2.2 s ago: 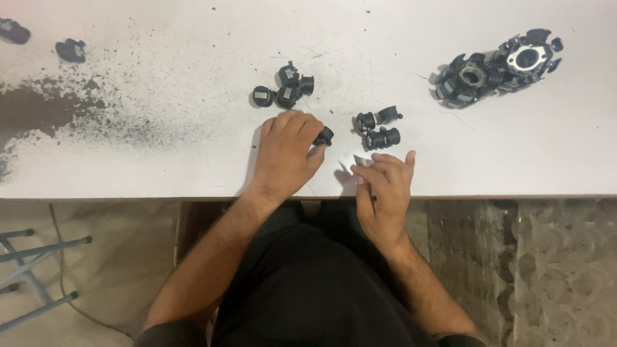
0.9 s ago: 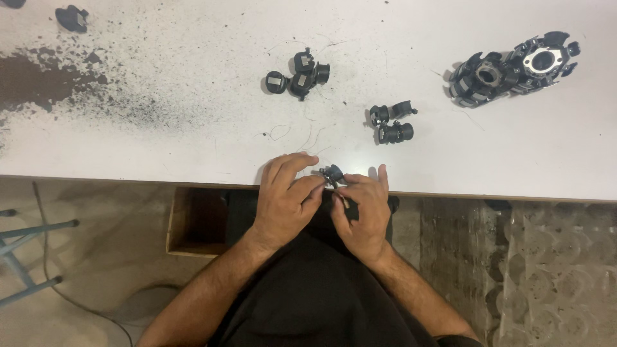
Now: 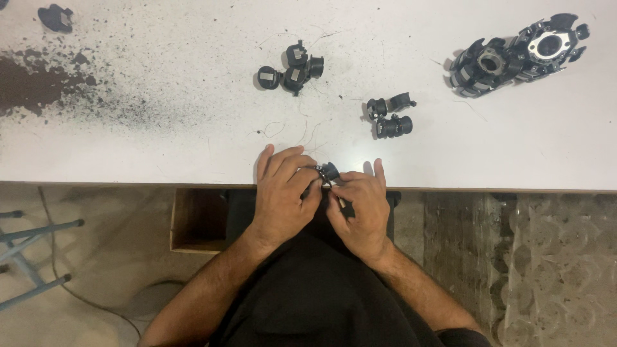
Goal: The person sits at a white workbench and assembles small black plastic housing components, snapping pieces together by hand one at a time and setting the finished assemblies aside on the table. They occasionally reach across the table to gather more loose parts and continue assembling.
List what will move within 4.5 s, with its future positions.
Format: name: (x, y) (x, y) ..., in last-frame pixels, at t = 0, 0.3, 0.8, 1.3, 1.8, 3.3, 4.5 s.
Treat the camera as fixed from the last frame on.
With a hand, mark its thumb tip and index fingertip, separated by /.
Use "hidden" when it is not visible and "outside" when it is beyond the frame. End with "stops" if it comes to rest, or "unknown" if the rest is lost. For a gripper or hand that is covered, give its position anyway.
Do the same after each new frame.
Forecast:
small blade with taped handle: (338, 194) (332, 195) (339, 183) (340, 160) (334, 160) (336, 174) (329, 152)
small black plastic coil bobbin: (329, 172) (327, 175) (326, 171) (327, 172) (328, 177) (367, 126) (367, 126)
small black plastic coil bobbin: (268, 77) (268, 77) (268, 77) (268, 77) (268, 77) (259, 78) (317, 168)
left hand: (317, 183)/(317, 178) (314, 185)/(316, 179) (305, 177)/(300, 166) (311, 177)/(309, 173) (315, 181)/(313, 174) (273, 81)/(255, 71) (302, 179)/(319, 156)
right hand: (334, 196)/(336, 193) (332, 201)/(334, 199) (339, 194)/(331, 190) (324, 185)/(335, 165) (324, 191)/(330, 169) (339, 183)/(341, 176) (313, 180)/(326, 159)

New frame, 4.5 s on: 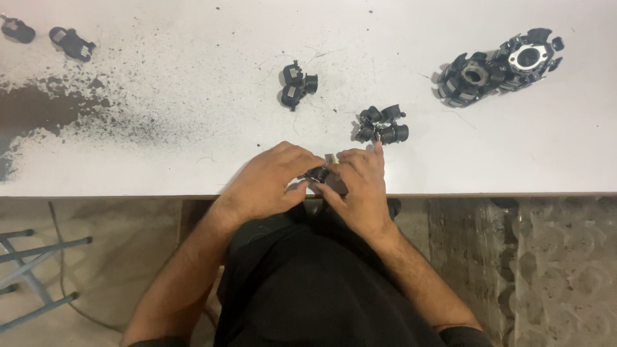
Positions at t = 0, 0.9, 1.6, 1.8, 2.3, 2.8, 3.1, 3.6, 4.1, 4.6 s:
small blade with taped handle: (331, 160) (331, 196) (328, 198) (322, 200) (322, 190) (329, 159) (330, 161) (327, 162) (327, 163) (324, 200)
left hand: (306, 187)/(321, 164) (309, 191)/(308, 186) (310, 188)/(308, 185) (309, 189)/(309, 184) (308, 190)/(310, 183) (304, 178)/(305, 168) (297, 181)/(295, 169) (297, 181)/(296, 176) (299, 179)/(295, 173) (308, 184)/(301, 185)
right hand: (317, 187)/(328, 167) (328, 198)/(332, 191) (325, 199)/(326, 194) (321, 204)/(327, 201) (324, 196)/(322, 194) (319, 189)/(324, 168) (317, 189)/(325, 169) (316, 189)/(323, 170) (315, 192)/(321, 171) (320, 200)/(325, 192)

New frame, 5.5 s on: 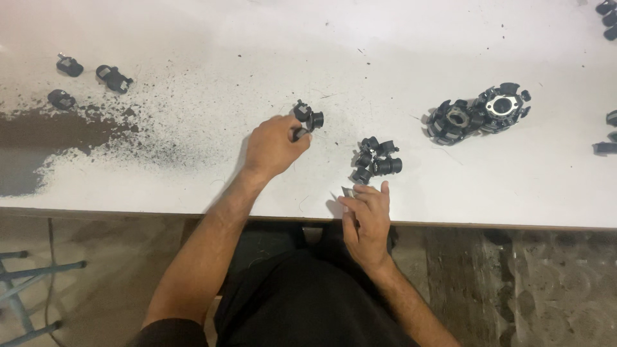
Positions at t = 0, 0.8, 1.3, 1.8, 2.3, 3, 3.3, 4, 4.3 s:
small blade with taped handle: (347, 193) (334, 196) (327, 219) (325, 218) (325, 221) (324, 215) (325, 209) (328, 196) (330, 191)
small black plastic coil bobbin: (299, 134) (321, 205) stops
left hand: (309, 138)/(300, 133) (310, 208)/(312, 199) (311, 215)/(308, 207) (308, 211)/(307, 212) (307, 212)/(308, 207) (310, 213)/(312, 205) (309, 211)/(312, 204) (304, 208)/(305, 200) (300, 209)/(301, 204)
right hand: (347, 207)/(341, 198) (316, 216)/(328, 206) (324, 223)/(329, 213) (323, 221)/(325, 212) (322, 221)/(323, 216) (324, 220)/(325, 215) (324, 218)/(321, 213) (316, 216)/(322, 199) (315, 215)/(324, 200)

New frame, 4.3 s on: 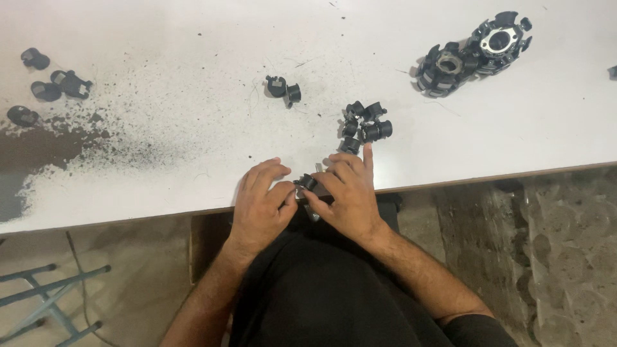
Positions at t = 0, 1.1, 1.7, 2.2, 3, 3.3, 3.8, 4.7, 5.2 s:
small blade with taped handle: (320, 168) (319, 200) (316, 178) (313, 159) (326, 169) (316, 196) stops
small black plastic coil bobbin: (307, 182) (308, 183) (338, 129) (339, 121) stops
small black plastic coil bobbin: (292, 93) (292, 93) (295, 88) (304, 180) stops
left hand: (292, 191)/(291, 187) (299, 191)/(294, 191) (308, 95)/(297, 86) (287, 162)/(292, 160) (298, 195)/(296, 187) stops
right hand: (309, 194)/(316, 177) (314, 204)/(314, 195) (335, 160)/(325, 151) (307, 190)/(310, 173) (316, 193)/(319, 181) (317, 204)/(317, 194) stops

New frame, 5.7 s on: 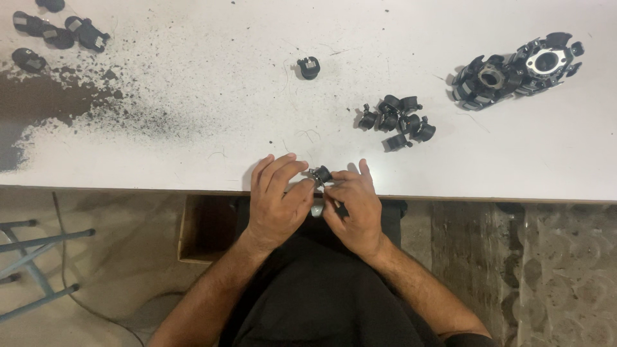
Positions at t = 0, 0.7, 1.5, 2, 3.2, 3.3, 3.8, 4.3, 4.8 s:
small blade with taped handle: (326, 193) (325, 192) (325, 184) (338, 159) (331, 198) (331, 198) (331, 184) (332, 171) (332, 160)
small black plastic coil bobbin: (321, 174) (320, 174) (321, 173) (324, 174) (325, 179) (325, 179) (327, 180) (377, 133) (377, 133)
small black plastic coil bobbin: (309, 67) (309, 67) (309, 67) (309, 67) (309, 67) (309, 67) (309, 67) (309, 61) (314, 173)
left hand: (313, 186)/(310, 184) (308, 188)/(309, 181) (308, 184)/(306, 178) (314, 178)/(309, 174) (313, 185)/(307, 183) (313, 187)/(308, 185) (316, 188)/(309, 187) (323, 67)/(299, 68) (315, 188)/(311, 168)
right hand: (326, 199)/(328, 194) (326, 197)/(328, 192) (327, 195)/(323, 191) (322, 188)/(331, 168) (328, 202)/(333, 195) (328, 200)/(332, 196) (329, 201)/(330, 195) (340, 189)/(331, 180) (317, 194)/(325, 167)

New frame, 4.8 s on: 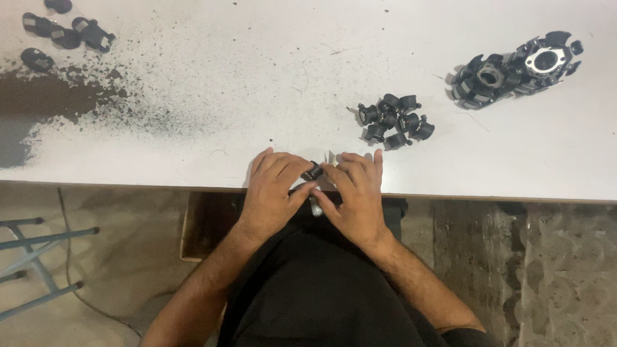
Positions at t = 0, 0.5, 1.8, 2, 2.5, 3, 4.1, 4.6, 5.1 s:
small blade with taped handle: (331, 159) (341, 174) (322, 195) (322, 192) (340, 166) (332, 161) (329, 202) (330, 200) (420, 171)
small black plastic coil bobbin: (312, 172) (317, 177) (317, 177) (317, 177) (316, 174) (317, 177) (325, 184) (325, 184) (344, 172)
left hand: (314, 187)/(311, 167) (310, 189)/(307, 185) (309, 189)/(309, 185) (309, 188)/(310, 183) (303, 185)/(302, 164) (301, 184)/(300, 179) (312, 190)/(307, 190) (313, 190)/(309, 192) (263, 143)/(228, 105)
right hand: (316, 193)/(324, 166) (331, 193)/(333, 182) (321, 202)/(324, 202) (324, 200)/(325, 197) (334, 188)/(335, 169) (319, 191)/(326, 172) (328, 207)/(332, 203) (328, 202)/(329, 197) (412, 177)/(422, 171)

